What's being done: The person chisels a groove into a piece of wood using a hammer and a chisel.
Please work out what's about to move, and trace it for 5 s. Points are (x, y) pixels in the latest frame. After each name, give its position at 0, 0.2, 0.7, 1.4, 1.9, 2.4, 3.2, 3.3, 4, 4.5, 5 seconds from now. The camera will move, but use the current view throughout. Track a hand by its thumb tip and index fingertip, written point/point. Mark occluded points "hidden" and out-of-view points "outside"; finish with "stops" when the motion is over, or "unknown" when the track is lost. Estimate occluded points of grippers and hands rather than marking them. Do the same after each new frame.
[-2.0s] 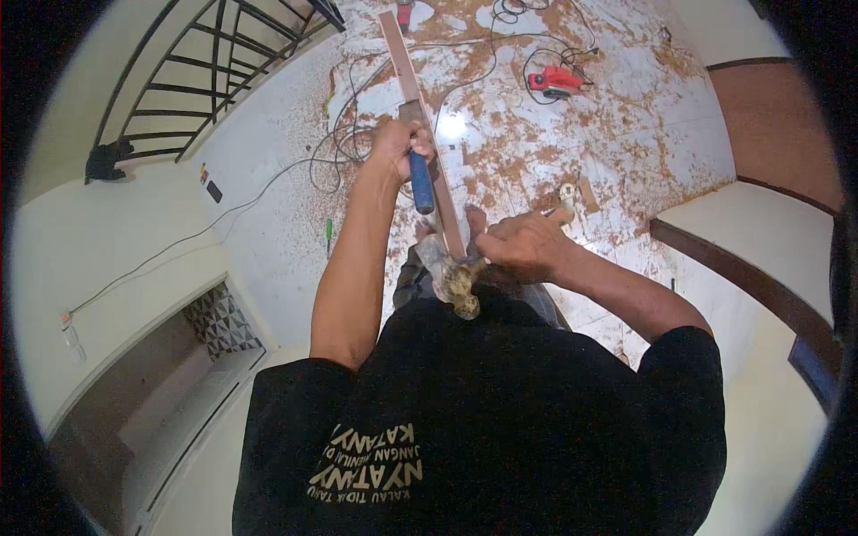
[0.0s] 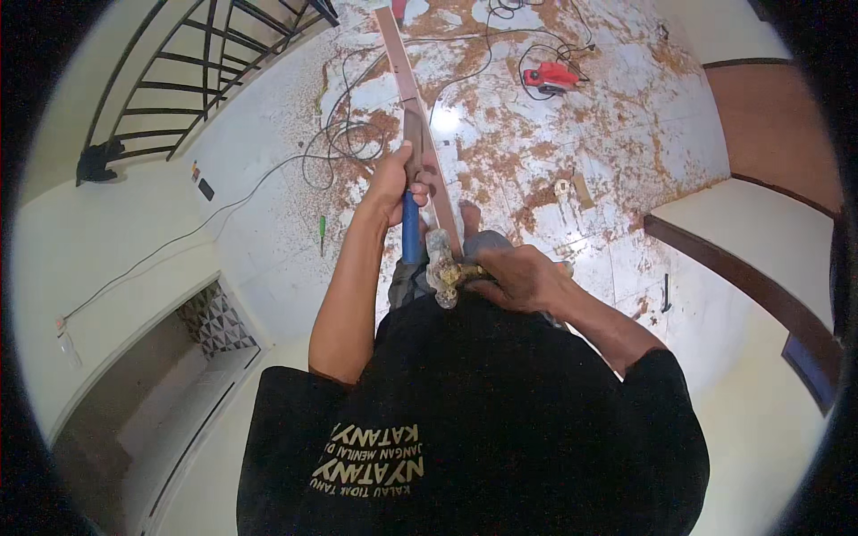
chisel with blue handle: (412, 185) (426, 187) (442, 197) (433, 174) (419, 170) (407, 170) (377, 182) (386, 174) (473, 173) stops
hammer with black and orange handle: (485, 272) (483, 263) (491, 231) (456, 221) (438, 219) (417, 222) (402, 198) (407, 203) (440, 235) (453, 236) (452, 239)
left hand: (406, 145)/(431, 162) (414, 149)/(440, 157) (419, 156)/(438, 166) (423, 144)/(443, 150) (414, 147)/(435, 161) (399, 148)/(417, 166) (351, 175)/(390, 169) (361, 171)/(398, 166) (471, 222)/(458, 194) (478, 210)/(471, 191) (479, 211)/(472, 191)
right hand: (476, 290)/(488, 268) (475, 275)/(481, 258) (460, 243)/(481, 230) (440, 243)/(453, 227) (425, 243)/(438, 228) (406, 245)/(417, 216) (408, 229)/(406, 188) (411, 229)/(415, 199) (469, 183)/(473, 190) (458, 181)/(467, 174) (464, 178)/(470, 176)

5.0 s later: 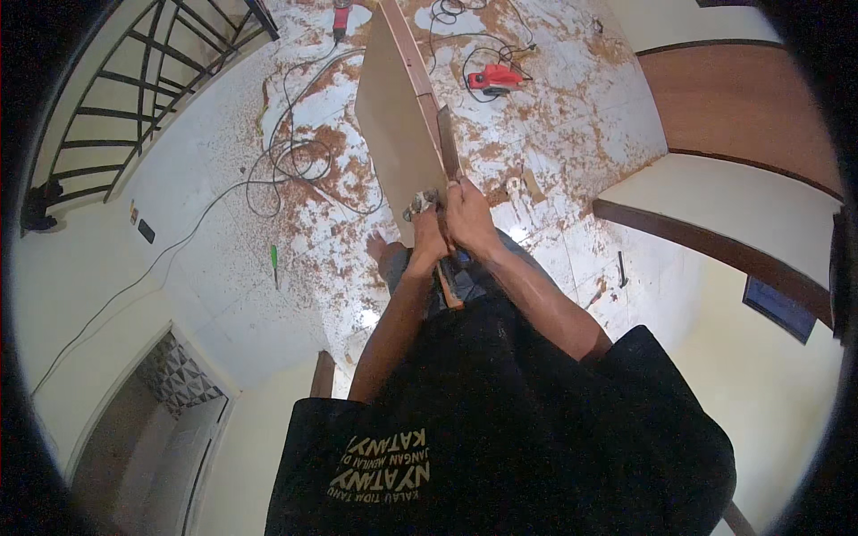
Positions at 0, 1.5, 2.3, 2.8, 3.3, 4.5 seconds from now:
right hand: (453, 184)/(453, 181) (457, 178)/(457, 181) (447, 177)/(450, 179) (447, 176)/(448, 172) (450, 166)/(451, 170) (447, 173)/(446, 180)

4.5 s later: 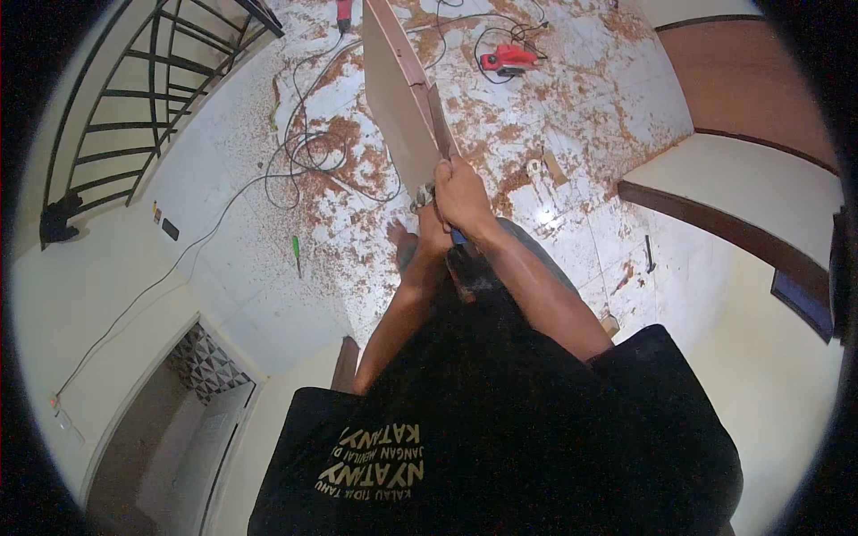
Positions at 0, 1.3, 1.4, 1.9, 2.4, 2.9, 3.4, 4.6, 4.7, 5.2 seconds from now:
chisel with blue handle: (446, 161) (412, 164) (461, 152) (508, 175) (485, 172) (482, 133) (462, 154) (386, 90) stops
hammer with black and orange handle: (441, 244) (428, 241) (405, 232) (367, 155) (390, 214) (389, 243) (379, 224) (370, 325) stops
left hand: (452, 201)/(457, 185) (455, 209)/(436, 194) (418, 179)/(403, 171) (398, 97)/(379, 108) (414, 158)/(396, 160) (392, 176)/(373, 172) (412, 204)/(410, 202) (385, 290)/(376, 296) (387, 288)/(379, 295) (387, 283)/(380, 290)
right hand: (443, 161)/(445, 168) (442, 177)/(435, 165) (463, 168)/(458, 164) (513, 186)/(511, 190) (496, 187)/(495, 187) (521, 158)/(511, 137) (529, 114)/(487, 93) (338, 6)/(352, 36) stops

